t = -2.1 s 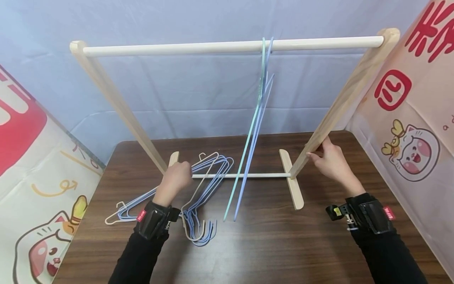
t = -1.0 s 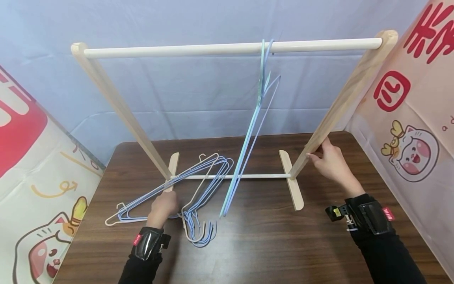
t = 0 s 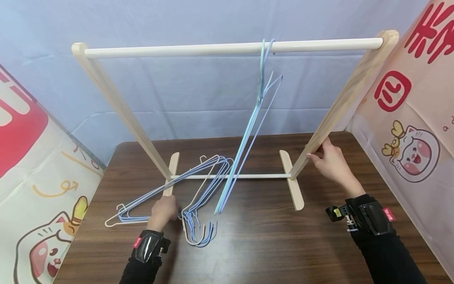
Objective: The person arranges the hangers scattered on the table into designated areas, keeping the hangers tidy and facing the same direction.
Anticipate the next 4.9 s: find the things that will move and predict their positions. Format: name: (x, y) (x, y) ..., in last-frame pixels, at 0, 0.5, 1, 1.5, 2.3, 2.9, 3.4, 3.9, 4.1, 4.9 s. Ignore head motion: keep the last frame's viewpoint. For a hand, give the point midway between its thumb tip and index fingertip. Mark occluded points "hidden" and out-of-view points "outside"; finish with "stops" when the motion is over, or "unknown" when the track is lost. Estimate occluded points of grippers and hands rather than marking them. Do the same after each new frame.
beige wire hanger: (180, 196) (180, 196) (178, 196) (178, 197) (172, 193) (182, 189) (176, 181) (170, 188) (168, 193) (167, 198)
left hand: (179, 212) (180, 212) (180, 212) (181, 211) (188, 207) (182, 200) (179, 194) (171, 193) (169, 191) (168, 183)

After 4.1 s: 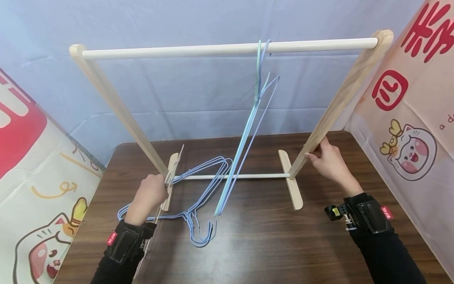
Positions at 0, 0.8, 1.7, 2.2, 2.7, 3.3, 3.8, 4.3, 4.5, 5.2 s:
beige wire hanger: (167, 193) (166, 198) (179, 177) (190, 163) (201, 157) (213, 140) (222, 132) (229, 128) (233, 127) (242, 136)
left hand: (168, 191) (167, 183) (177, 164) (189, 146) (202, 135) (215, 116) (228, 105) (236, 100) (241, 100) (249, 104)

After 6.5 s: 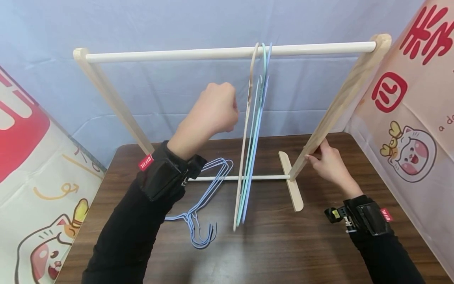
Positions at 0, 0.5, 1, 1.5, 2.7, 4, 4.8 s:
left hand: (231, 116) (204, 138) (195, 167) (183, 196) (184, 213) (187, 208) (181, 199)

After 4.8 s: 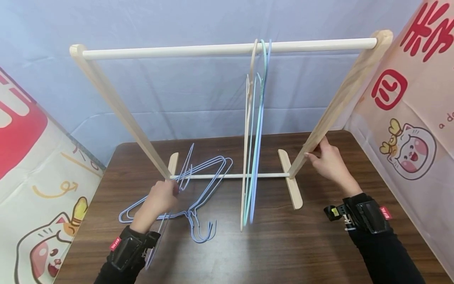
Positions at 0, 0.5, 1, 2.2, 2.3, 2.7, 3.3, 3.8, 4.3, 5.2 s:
blue wire hanger: (175, 193) (178, 197) (178, 193) (193, 171) (194, 170) (202, 162) (214, 149) (223, 140) (230, 135) (239, 139)
left hand: (181, 197) (174, 193) (173, 186) (192, 157) (196, 153) (205, 144) (217, 129) (228, 119) (234, 112) (245, 114)

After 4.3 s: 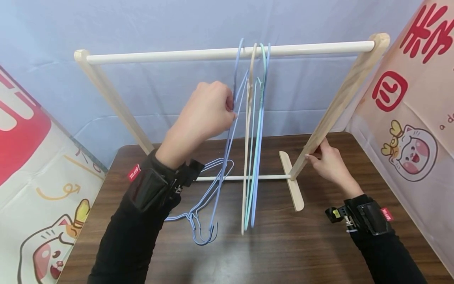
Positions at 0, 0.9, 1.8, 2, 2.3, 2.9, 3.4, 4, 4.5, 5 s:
blue wire hanger: (231, 137) (240, 141) (243, 139) stops
left hand: (235, 115) (246, 116) (234, 121) (226, 126) (215, 136) (194, 165) (186, 195) (187, 213) stops

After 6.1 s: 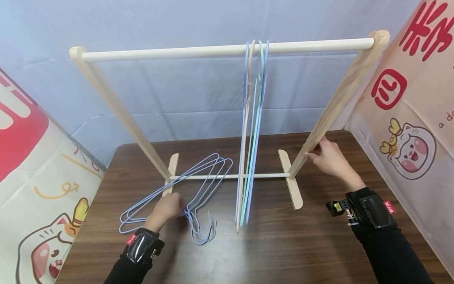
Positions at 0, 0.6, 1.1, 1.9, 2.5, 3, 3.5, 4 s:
blue wire hanger: (182, 193) (183, 191) (177, 187) (178, 193) (183, 181) (192, 160) (205, 144) (217, 125)
left hand: (186, 208) (189, 203) (184, 194) (175, 187) (183, 172) (192, 149) (205, 130) (217, 108)

